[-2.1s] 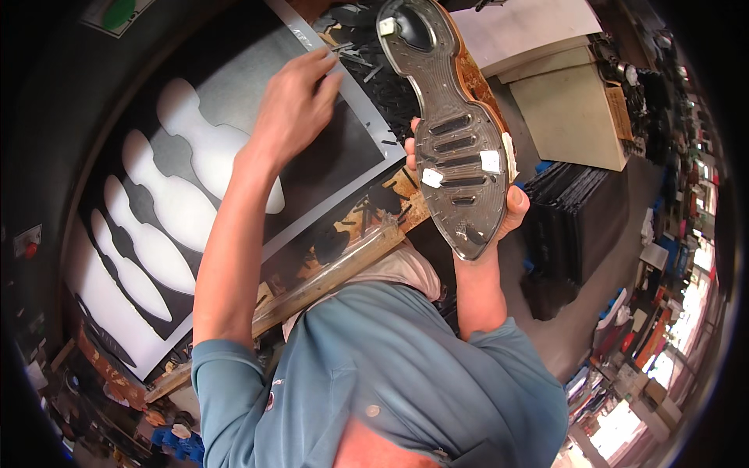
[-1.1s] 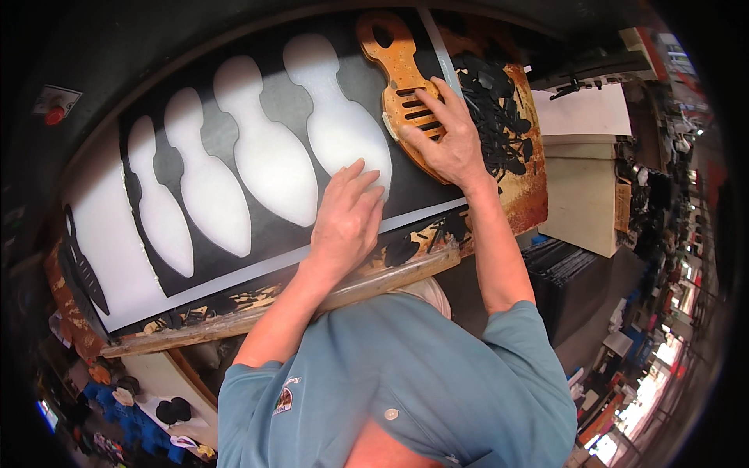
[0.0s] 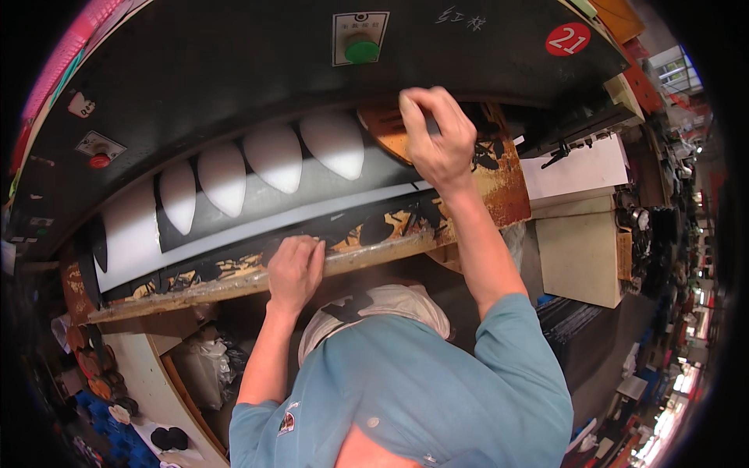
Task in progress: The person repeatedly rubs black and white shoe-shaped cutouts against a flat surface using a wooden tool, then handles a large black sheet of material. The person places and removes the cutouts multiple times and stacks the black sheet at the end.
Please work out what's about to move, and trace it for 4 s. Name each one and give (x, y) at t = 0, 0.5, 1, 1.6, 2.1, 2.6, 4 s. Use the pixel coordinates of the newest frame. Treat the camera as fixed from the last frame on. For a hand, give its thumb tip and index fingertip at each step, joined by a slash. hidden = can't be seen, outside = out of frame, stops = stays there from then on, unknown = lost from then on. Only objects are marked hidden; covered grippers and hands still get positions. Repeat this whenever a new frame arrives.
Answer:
wooden sole-shaped cutting die: (386, 125) (386, 125) (386, 125) (386, 125) (364, 109) (408, 102) (435, 134)
sliding wooden press table with white board: (287, 205) (299, 205) (301, 193) (265, 209) (259, 197) stops
left hand: (320, 246)/(315, 245) (331, 230)/(321, 240) (329, 230)/(315, 239) (307, 257)/(297, 262) (333, 139)/(332, 121) (351, 138)/(338, 113) (258, 171)/(261, 157)
right hand: (406, 101)/(406, 101) (420, 211)/(421, 214) (408, 215)/(411, 216) (405, 207)/(403, 205) (360, 160)/(377, 114) (428, 132)/(416, 112) (474, 145)/(447, 128)

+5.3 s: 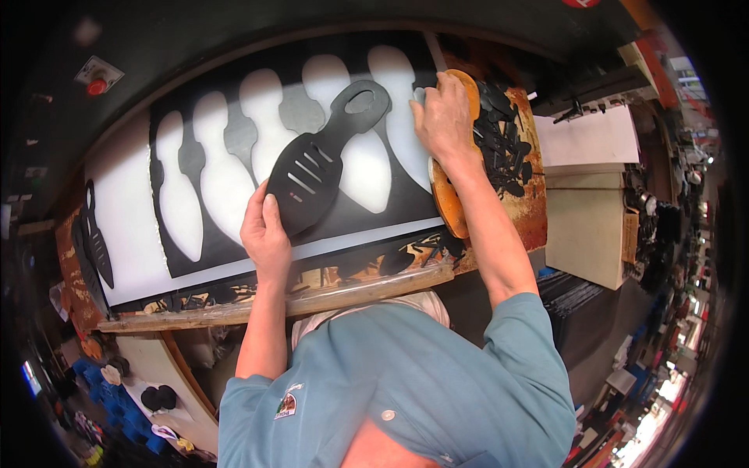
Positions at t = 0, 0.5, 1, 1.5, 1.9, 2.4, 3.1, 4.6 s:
wooden sole-shaped cutting die: (454, 158) (469, 129) (483, 126) (494, 124) (490, 126) (478, 139) (503, 164) (412, 166)
large black sheet: (298, 135) (298, 135) (298, 135) (298, 135) (298, 135) (298, 135) (321, 140) (333, 158)
black slotted sole cutout: (322, 158) (149, 198) (117, 230) (128, 228) (114, 244) (112, 255) stops
black slotted sole cutout: (98, 238) (98, 238) (98, 238) (118, 243) (106, 252) hidden hidden hidden
left hand: (269, 196)/(270, 177) (139, 241)/(134, 232) (133, 237)/(118, 247) (136, 236)/(127, 243) (109, 267)/(100, 276) (379, 225)/(376, 194) (324, 177)/(321, 184) (293, 290)/(294, 287)
right hand: (415, 103)/(426, 89) (461, 179)/(485, 138) (476, 170)/(496, 136) (489, 166)/(507, 134) (486, 174)/(503, 137) (461, 191)/(500, 153) (495, 206)/(514, 160) (404, 230)/(421, 183)

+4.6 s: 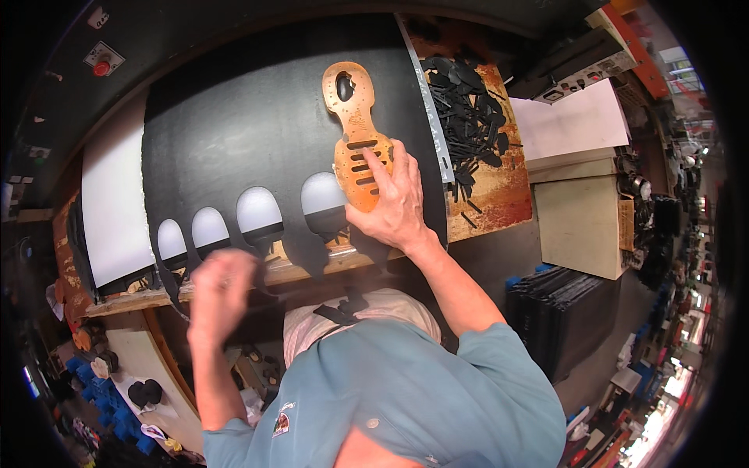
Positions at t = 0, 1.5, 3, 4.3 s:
wooden sole-shaped cutting die: (358, 135) (162, 144) hidden (163, 184)
sliding wooden press table with white board: (281, 158) (281, 158) (280, 175) (211, 199)
left hand: (240, 270)/(243, 267) (168, 218)/(165, 218) (194, 242)/(190, 245) (211, 255)/(204, 256)
right hand: (354, 202)/(369, 151) (173, 197)/(171, 153) (333, 112)/(340, 128) (317, 192)/(319, 197)

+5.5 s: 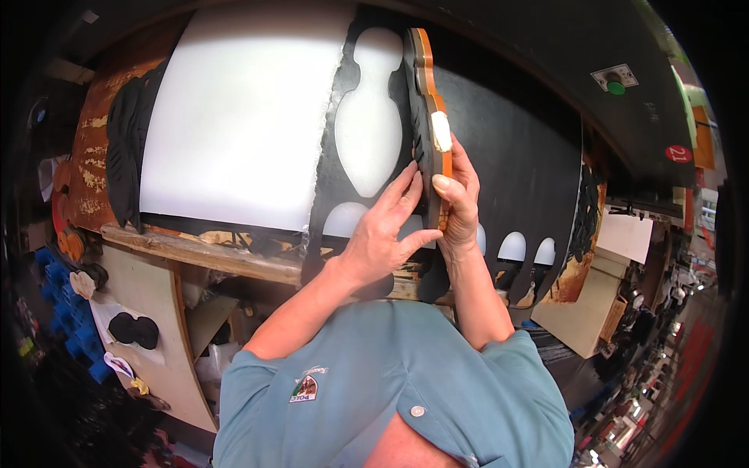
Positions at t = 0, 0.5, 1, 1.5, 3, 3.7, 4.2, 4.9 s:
wooden sole-shaped cutting die: (432, 123) (450, 136) (457, 135) (463, 136) (455, 144) (435, 114) (407, 116) (407, 116)
black slotted sole cutout: (417, 123) (336, 122) (338, 133) (365, 163) (123, 147) stops
sliding wooden press table with white board: (339, 140) (339, 140) (339, 140) (339, 140) (339, 140) (339, 140) (376, 170) (376, 201)
left hand: (438, 237)/(423, 173) (292, 177)/(310, 173) (305, 142)/(300, 126) (344, 155)/(377, 112) (372, 145)/(372, 119) (368, 143)/(370, 121) (382, 261)/(384, 261) (381, 226)/(372, 225)
right hand: (437, 180)/(434, 129) (464, 187)/(452, 135) (430, 199)/(460, 156) (385, 95)/(385, 83) (434, 215)/(463, 167) (417, 175)/(443, 132) (475, 170)/(492, 147) (478, 221)/(478, 227)

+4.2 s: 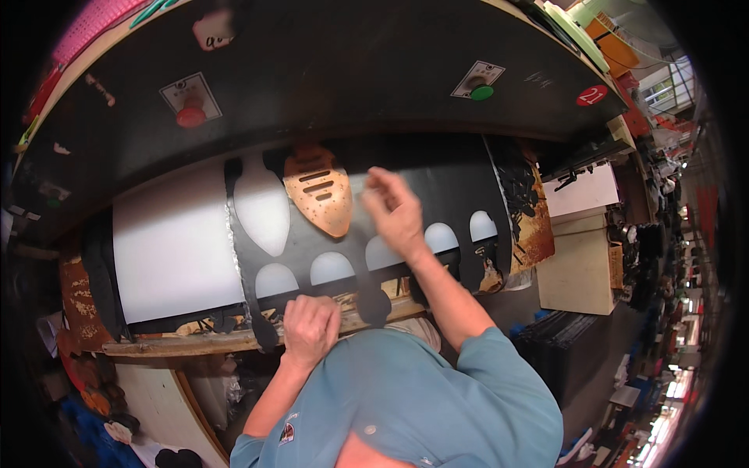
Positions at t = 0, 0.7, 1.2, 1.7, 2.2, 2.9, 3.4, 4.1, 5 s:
wooden sole-shaped cutting die: (316, 185) (316, 185) (316, 185) (316, 185) (324, 172) (366, 182) (376, 190) (388, 191) (380, 156)
black slotted sole cutout: hidden hidden hidden hidden hidden (357, 187) (342, 224) (314, 227) (316, 238)
sliding wooden press table with white board: (304, 240) (312, 260) (309, 254) (296, 246) (294, 235) stops
left hand: (332, 309)/(332, 308) (319, 280)/(310, 281) (345, 274)/(333, 269) (360, 295)/(350, 287) (285, 192)/(285, 175) (391, 252)/(351, 196) (310, 239)/(318, 237) (303, 212)/(304, 213) (296, 231)/(299, 210)
right hand: (368, 197)/(374, 172) (405, 242)/(409, 248) (401, 241)/(407, 243) (424, 264)/(427, 261) (315, 226)/(331, 172) (374, 215)/(371, 185) (394, 208)/(376, 184) (369, 205)/(378, 172) (374, 157)/(361, 165)

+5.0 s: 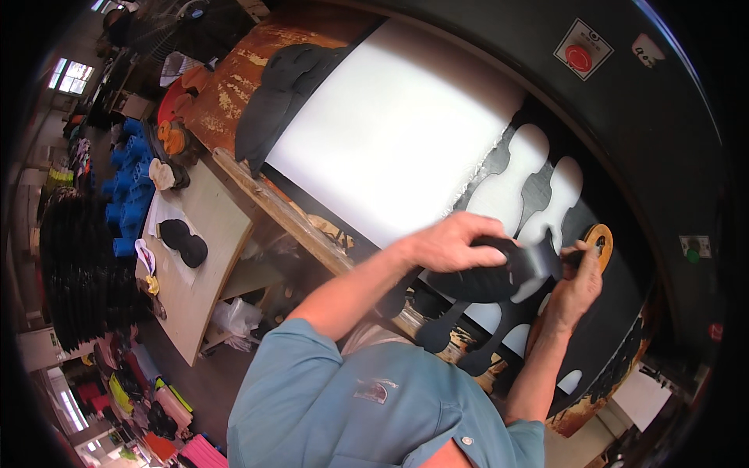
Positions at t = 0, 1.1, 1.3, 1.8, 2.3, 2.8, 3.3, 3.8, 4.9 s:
wooden sole-shaped cutting die: (593, 257) (576, 286) (589, 274) (587, 259) (577, 289) (556, 310) hidden hidden (560, 262)
black slotted sole cutout: (497, 269) (289, 100) stops
sliding wooden press table with white board: (462, 193) (462, 193) (462, 193) (462, 193) (477, 247) (474, 262) (469, 291) (474, 297) (482, 250)
left hand: (494, 258)/(511, 239) (506, 262)/(518, 251) (509, 269)/(517, 262) (506, 267)/(513, 263) (466, 340)/(471, 338) (467, 314)/(461, 313) outside outside (531, 236)/(543, 225)
right hand: (590, 253)/(576, 244) (527, 327)/(569, 303) (542, 313)/(580, 290) (545, 294)/(579, 271) (552, 314)/(582, 304) (635, 348)/(632, 345) (521, 353)/(523, 355) (516, 356)/(518, 355) (517, 310)/(560, 295)

